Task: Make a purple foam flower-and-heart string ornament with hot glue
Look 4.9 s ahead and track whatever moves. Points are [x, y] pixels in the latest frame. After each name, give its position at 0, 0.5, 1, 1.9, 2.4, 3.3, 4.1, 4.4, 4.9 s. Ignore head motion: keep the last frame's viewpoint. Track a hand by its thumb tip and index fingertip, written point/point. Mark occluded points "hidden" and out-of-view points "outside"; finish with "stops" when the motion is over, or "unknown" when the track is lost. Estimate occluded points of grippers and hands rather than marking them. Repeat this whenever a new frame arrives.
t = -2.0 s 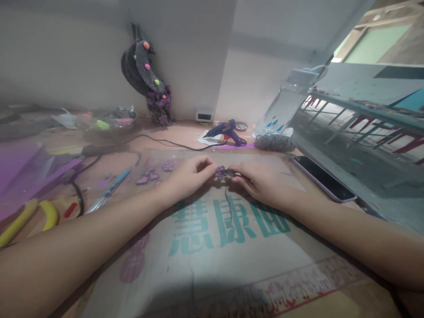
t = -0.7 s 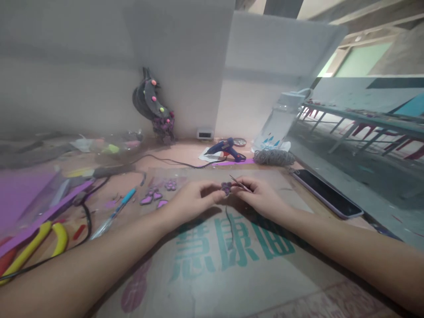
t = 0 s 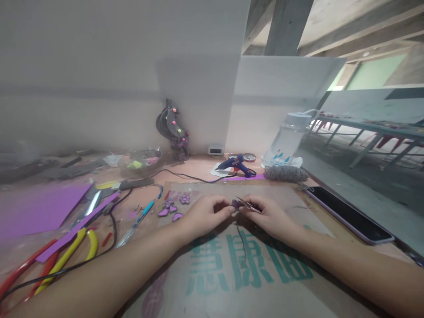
small pink thread snips: [248, 205] [249, 193] [243, 203] [241, 202] [242, 203] [243, 202] [243, 204] [243, 204] [245, 201]
left hand: [234, 207]/[235, 212] [233, 204]/[230, 213] stops
right hand: [239, 208]/[237, 211] [247, 200]/[240, 194] [245, 207]/[236, 200] [244, 207]/[236, 200] [244, 208]/[235, 202] [244, 209]/[236, 199] [244, 210]/[235, 202] [244, 209]/[235, 203] [245, 206]/[238, 198]

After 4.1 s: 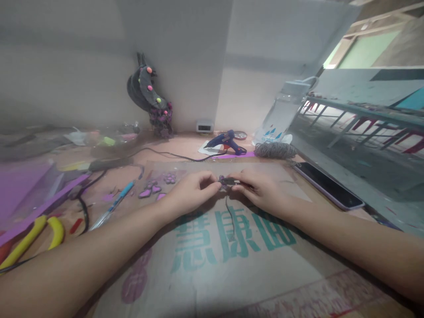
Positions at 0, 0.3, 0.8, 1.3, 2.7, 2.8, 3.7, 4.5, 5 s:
small pink thread snips: [233, 181] [233, 181] [235, 178] [243, 183] [244, 183] [242, 185] [236, 177] [232, 183] [236, 178]
left hand: [221, 184]/[215, 193] [221, 184]/[215, 193] [222, 182]/[216, 192] [222, 185]/[219, 194] [224, 181]/[225, 181] [223, 183]/[225, 181] [219, 177]/[214, 180] stops
right hand: [234, 186]/[225, 179] [234, 186]/[225, 180] [236, 183]/[228, 175] [233, 186]/[233, 192] [234, 186]/[234, 190] [234, 189]/[232, 193] [236, 182]/[229, 176] [233, 186]/[226, 181] [235, 183]/[229, 177]

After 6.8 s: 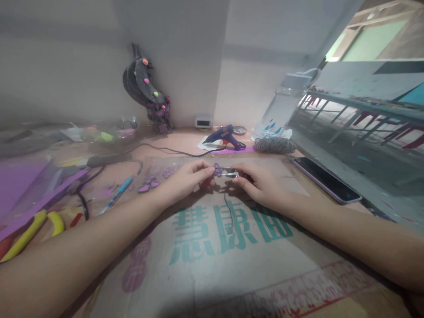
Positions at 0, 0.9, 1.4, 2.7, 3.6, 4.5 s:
purple foam flower with gray yarn edging: [217, 170] [217, 171] [217, 171] [217, 171] [217, 171] [226, 181]
small pink thread snips: [231, 173] [232, 176] [233, 176] [231, 176] [232, 175] [242, 177]
left hand: [216, 170]/[212, 177] [216, 171]/[212, 177] [215, 171]/[212, 177] [216, 169]/[212, 176] [214, 170]/[211, 176] [223, 180]/[218, 193]
right hand: [233, 177]/[227, 172] [232, 179]/[226, 175] [233, 179]/[226, 176] [232, 180]/[225, 177] [232, 179]/[227, 177] [233, 181]/[232, 183]

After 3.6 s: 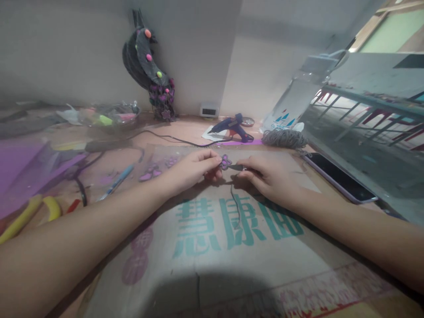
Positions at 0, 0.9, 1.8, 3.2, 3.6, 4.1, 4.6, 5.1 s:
purple foam flower with gray yarn edging: [225, 163] [234, 173] [226, 163] stops
small pink thread snips: [240, 168] [252, 170] [241, 168] stops
left hand: [221, 161]/[218, 167] [232, 172]/[225, 186] [222, 163]/[215, 177] stops
right hand: [241, 172]/[234, 170] [241, 174]/[240, 176] [241, 173]/[236, 165] stops

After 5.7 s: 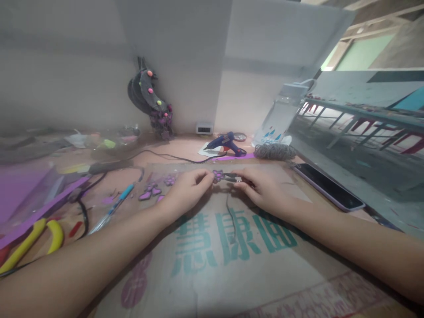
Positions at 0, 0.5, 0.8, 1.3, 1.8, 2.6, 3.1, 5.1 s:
purple foam flower with gray yarn edging: [218, 176] [220, 178] [220, 179] [220, 178] [226, 194] hidden hidden [182, 164]
small pink thread snips: [234, 178] [233, 181] [233, 183] [238, 176] [239, 170] [233, 180] [231, 183] hidden
left hand: [214, 175]/[210, 189] [217, 176]/[212, 191] [217, 177]/[212, 192] [217, 176]/[211, 192] [225, 193]/[224, 200] [162, 163]/[161, 169] [160, 195]/[164, 181] [142, 148]/[142, 149]
right hand: [235, 182]/[228, 174] [235, 186]/[226, 178] [234, 187]/[227, 181] [238, 181]/[230, 174] [237, 172]/[232, 173] [232, 183]/[229, 181] [231, 186]/[229, 184] [295, 149]/[296, 150]

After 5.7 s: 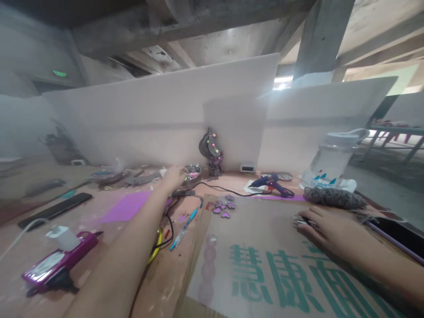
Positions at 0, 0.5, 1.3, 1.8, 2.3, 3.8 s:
small pink thread snips: [305, 223] [304, 220] [304, 221] [304, 219] [313, 215] [313, 215]
tangled bunch of gray yarn: [193, 170] [193, 170] [192, 172] [199, 154] [266, 198] [416, 168]
left hand: [186, 173]/[188, 173] [186, 171]/[188, 170] [189, 180]/[192, 178] [188, 139]/[188, 137] [262, 179]/[260, 179] [209, 207]/[213, 208]
right hand: [299, 224]/[298, 220] [302, 221]/[298, 218] [303, 221]/[297, 218] [303, 222]/[297, 218] [308, 211]/[295, 194] outside

